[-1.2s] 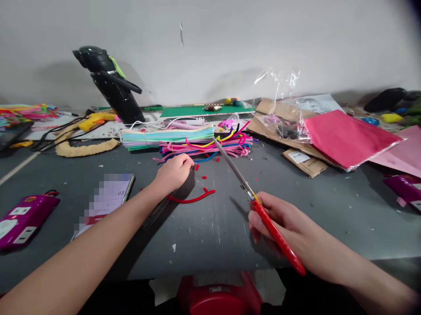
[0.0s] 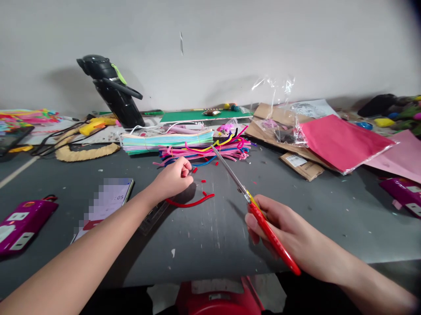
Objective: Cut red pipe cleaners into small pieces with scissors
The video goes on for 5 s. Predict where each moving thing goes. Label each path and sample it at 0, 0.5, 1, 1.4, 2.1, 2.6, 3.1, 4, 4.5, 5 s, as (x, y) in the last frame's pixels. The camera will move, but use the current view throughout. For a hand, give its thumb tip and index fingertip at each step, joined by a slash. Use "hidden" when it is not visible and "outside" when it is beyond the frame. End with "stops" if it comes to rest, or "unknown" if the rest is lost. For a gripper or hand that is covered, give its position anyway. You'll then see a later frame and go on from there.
red and yellow handled scissors: (251, 201) (254, 201) (255, 197) (248, 214) (240, 222) (238, 221) (238, 221) (236, 228) (238, 311) outside
small red pipe cleaner piece: (195, 171) (196, 168) (192, 162) (171, 164) (174, 180) (179, 180) (181, 180) (179, 186) outside outside
left hand: (188, 178)/(189, 172) (196, 172)/(192, 173) (192, 161)/(190, 166) (169, 171)/(158, 163) (172, 185)/(162, 175) (177, 186)/(164, 178) (178, 187)/(165, 179) (178, 191)/(164, 181) outside outside
right hand: (246, 222)/(256, 231) (247, 220)/(258, 229) (249, 214)/(257, 223) (243, 240)/(263, 242) (235, 254)/(254, 250) (235, 251)/(255, 250) (234, 250)/(256, 251) (230, 253)/(254, 256) unknown

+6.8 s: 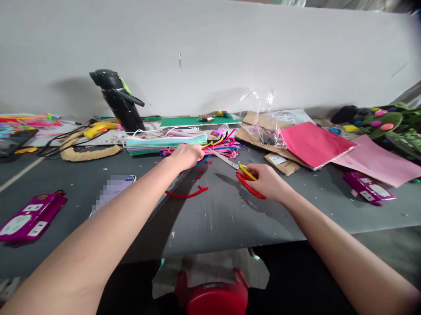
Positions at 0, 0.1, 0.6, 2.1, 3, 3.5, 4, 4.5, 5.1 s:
red and yellow handled scissors: (239, 169) (240, 169) (239, 170) (225, 180) (224, 181) (224, 183) (227, 185) (242, 171) (239, 175)
small red pipe cleaner piece: hidden hidden hidden (188, 158) (188, 159) (188, 161) (189, 162) (187, 168) hidden
left hand: (198, 160)/(199, 162) (198, 160)/(198, 162) (192, 175)/(191, 176) (188, 157)/(186, 166) (189, 160)/(188, 168) (190, 162)/(187, 169) (191, 163)/(189, 171) (186, 169)/(184, 175) (194, 167)/(198, 170)
right hand: (241, 179)/(250, 182) (242, 179)/(251, 182) (244, 182)/(252, 183) (222, 194)/(239, 194) (221, 194)/(241, 195) (225, 194)/(244, 197) (227, 196)/(247, 200) (234, 182)/(251, 190) (235, 188)/(254, 193)

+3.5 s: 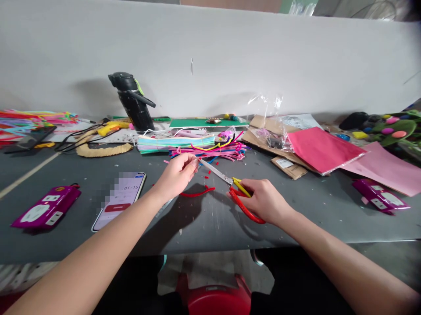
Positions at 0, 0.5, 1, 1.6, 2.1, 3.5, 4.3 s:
red and yellow handled scissors: (233, 183) (236, 185) (250, 172) (247, 176) (250, 179) (232, 185) (232, 187)
left hand: (201, 161)/(198, 168) (202, 162)/(199, 169) (196, 168)/(194, 173) (203, 167)/(205, 169) unknown
right hand: (233, 193)/(252, 198) (236, 196)/(255, 200) (243, 183)/(259, 191) (244, 189)/(262, 194) (247, 190)/(264, 197) (230, 199)/(249, 200) (228, 200)/(248, 201)

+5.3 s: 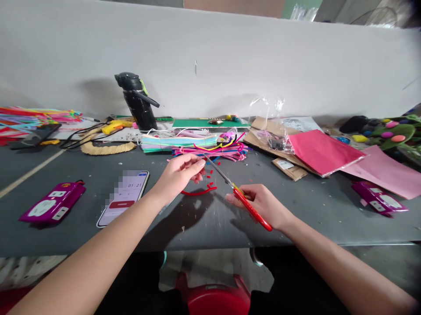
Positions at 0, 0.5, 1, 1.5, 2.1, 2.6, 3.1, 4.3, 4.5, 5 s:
red and yellow handled scissors: (236, 189) (232, 191) (232, 192) (232, 190) (232, 191) (231, 191) (232, 192) (247, 175) (242, 180) (250, 182)
left hand: (206, 163)/(205, 167) (206, 162)/(205, 168) (206, 162)/(205, 169) (206, 163)/(205, 169) (206, 162)/(205, 169) (206, 163)/(206, 169) (206, 163)/(206, 170) (187, 173)/(187, 174) (188, 177)/(184, 175) (190, 181)/(181, 178)
right hand: (230, 202)/(248, 206) (227, 203)/(244, 209) (227, 204)/(243, 210) (227, 203)/(243, 209) (228, 204)/(242, 210) (227, 202)/(242, 209) (225, 205)/(244, 212) (248, 181)/(258, 183) (246, 186)/(254, 186) (258, 191)/(264, 192)

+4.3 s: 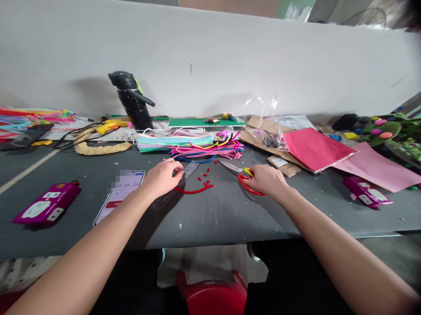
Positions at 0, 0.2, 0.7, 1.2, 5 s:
red and yellow handled scissors: (243, 172) (237, 178) (246, 180) (244, 183) (243, 183)
left hand: (184, 172)/(183, 173) (184, 176)/(180, 174) (186, 179)/(178, 177) (178, 173)/(175, 175) (71, 168)/(68, 165)
right hand: (243, 179)/(253, 181) (242, 184)/(249, 184) (253, 187)/(259, 188) (249, 186)/(253, 185) (160, 188)/(164, 199)

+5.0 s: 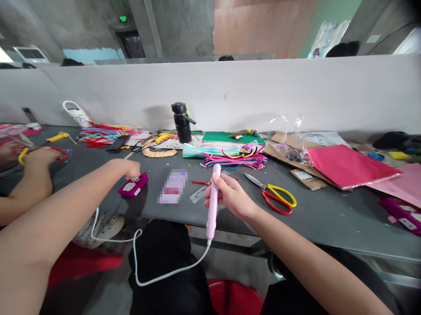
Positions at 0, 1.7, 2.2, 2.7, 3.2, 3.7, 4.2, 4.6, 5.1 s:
red and yellow handled scissors: (266, 188) (266, 188) (266, 188) (266, 188) (263, 186) (265, 188) (269, 186) (272, 176) (246, 197)
long red pipe cleaner: (201, 183) (201, 183) (201, 183) (201, 183) (201, 183) (206, 184) (219, 177) (210, 162) (208, 198)
pink corded hair straightener: (213, 201) (170, 164) (160, 167) stops
left hand: (149, 163)/(146, 161) (101, 231)/(107, 223) (112, 189)/(138, 175) (227, 175)/(244, 155) (210, 172)/(209, 173) (233, 186)/(229, 187) (221, 176)/(221, 179) (212, 162)/(215, 161) (216, 164)/(218, 167)
right hand: (215, 174)/(213, 183) (162, 151)/(166, 152) (163, 160)/(165, 159) (264, 145)/(245, 143) (267, 181)/(267, 181) (279, 199)/(278, 194) (280, 196)/(283, 192) (265, 186)/(275, 187) (240, 203)/(252, 208)

